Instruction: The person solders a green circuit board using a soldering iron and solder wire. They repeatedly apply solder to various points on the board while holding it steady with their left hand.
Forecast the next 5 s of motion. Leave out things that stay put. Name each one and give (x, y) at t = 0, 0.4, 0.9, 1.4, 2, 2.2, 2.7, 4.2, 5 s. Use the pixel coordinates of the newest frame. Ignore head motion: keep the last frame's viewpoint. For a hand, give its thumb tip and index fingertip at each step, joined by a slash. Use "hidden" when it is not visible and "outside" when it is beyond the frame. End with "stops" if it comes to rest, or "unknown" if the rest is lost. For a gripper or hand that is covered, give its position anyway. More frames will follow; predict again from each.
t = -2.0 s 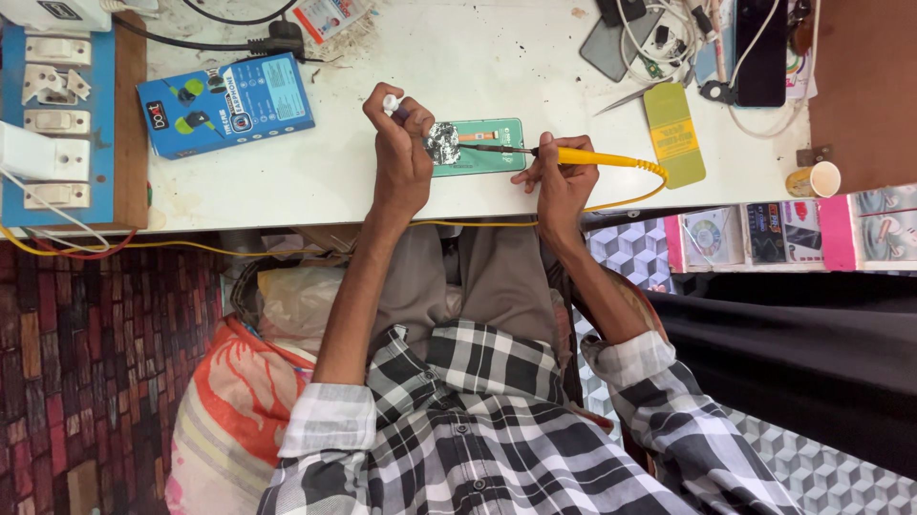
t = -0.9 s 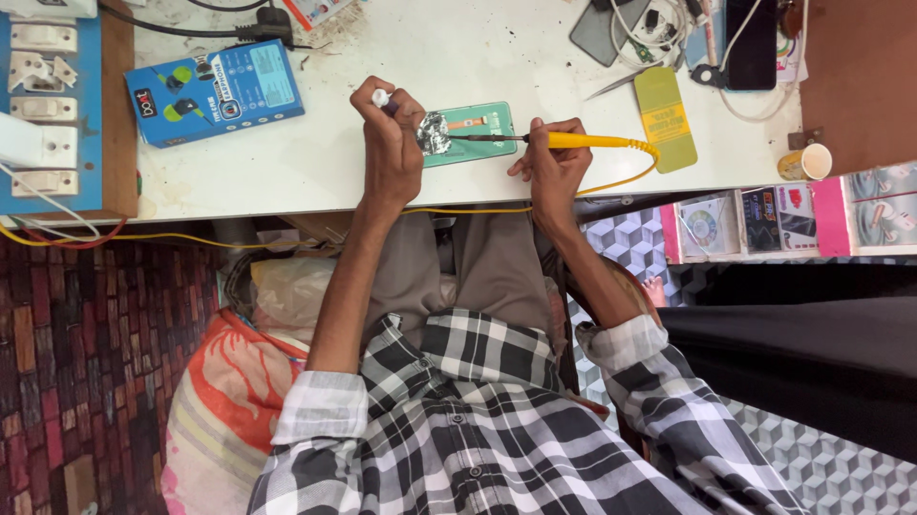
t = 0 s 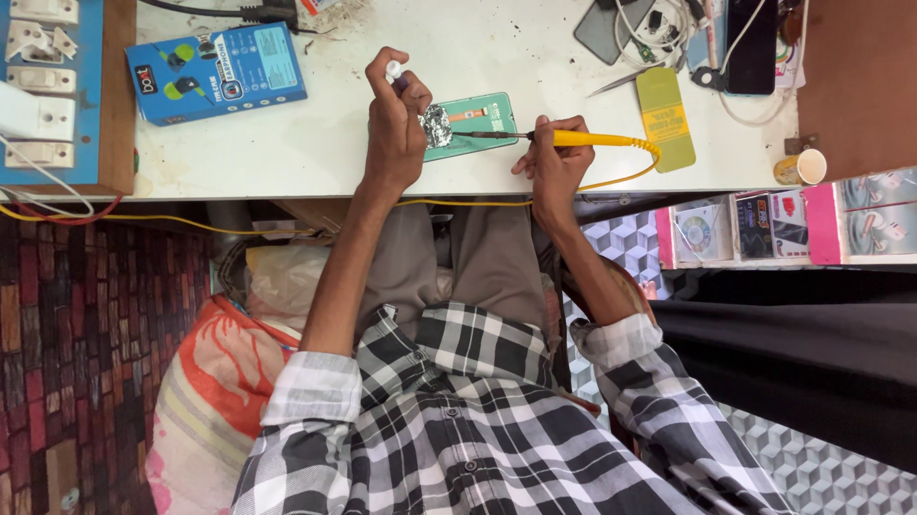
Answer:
purple flux syringe with white plunger: (397, 77) (398, 84) (395, 78) (386, 77) (397, 77) (396, 77) (376, 69) (397, 78) (395, 82)
left hand: (414, 79)/(403, 54) (411, 87)/(403, 59) (407, 80)/(400, 58) (400, 81)/(395, 59) (409, 77)/(404, 51) (411, 81)/(403, 54) (393, 75)/(379, 51) (418, 80)/(401, 54) (415, 85)/(400, 60)

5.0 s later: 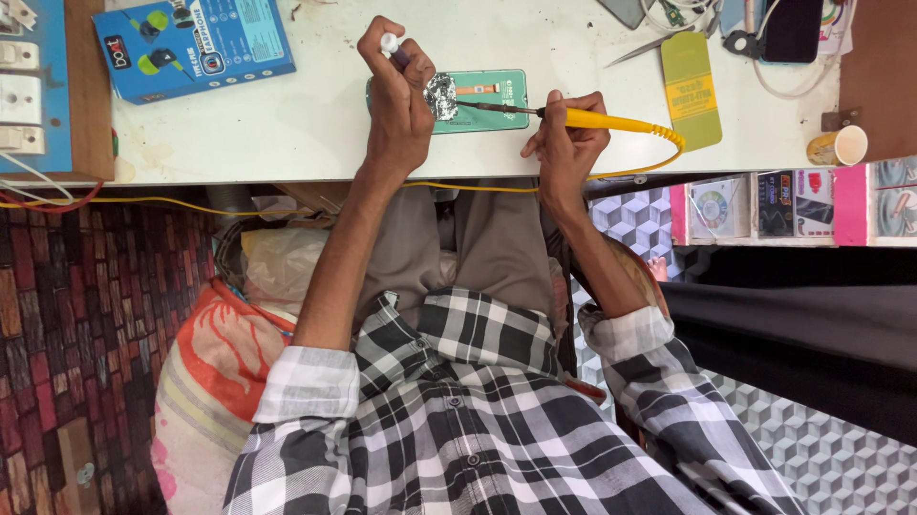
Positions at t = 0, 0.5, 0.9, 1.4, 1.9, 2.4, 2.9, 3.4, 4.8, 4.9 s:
yellow soldering iron: (579, 117) (594, 109) (588, 97) (580, 102) (589, 101) (576, 108) (574, 110) (557, 127) (572, 129) (570, 131)
purple flux syringe with white plunger: (396, 51) (397, 56) (393, 59) (391, 64) (386, 62) (380, 56) (382, 52) (387, 53) (376, 49) (372, 49)
left hand: (418, 54)/(400, 26) (418, 59)/(404, 34) (414, 61)/(401, 40) (416, 66)/(403, 46) (409, 65)/(397, 45) (404, 56)/(388, 35) (406, 54)/(391, 33) (410, 57)/(395, 36) (397, 45)/(380, 27) (398, 46)/(381, 29)
right hand: (558, 94)/(561, 113) (575, 87)/(572, 97) (568, 77)/(559, 98) (563, 81)/(560, 102) (573, 83)/(572, 92) (551, 90)/(559, 101) (548, 95)/(559, 103) (529, 108)/(549, 114) (545, 107)/(562, 118) (545, 107)/(562, 118)

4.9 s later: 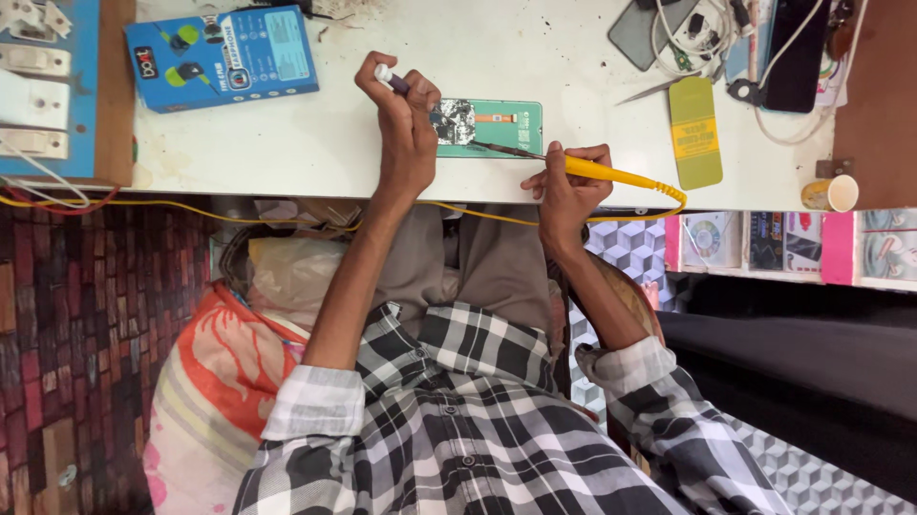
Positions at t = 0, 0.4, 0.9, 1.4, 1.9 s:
yellow soldering iron: (579, 167) (577, 166) (579, 167) (578, 164) (564, 180)
right hand: (556, 143)/(572, 154) (552, 144)/(571, 154) (556, 144)/(574, 154) (553, 144)/(573, 153) (537, 154)/(562, 172)

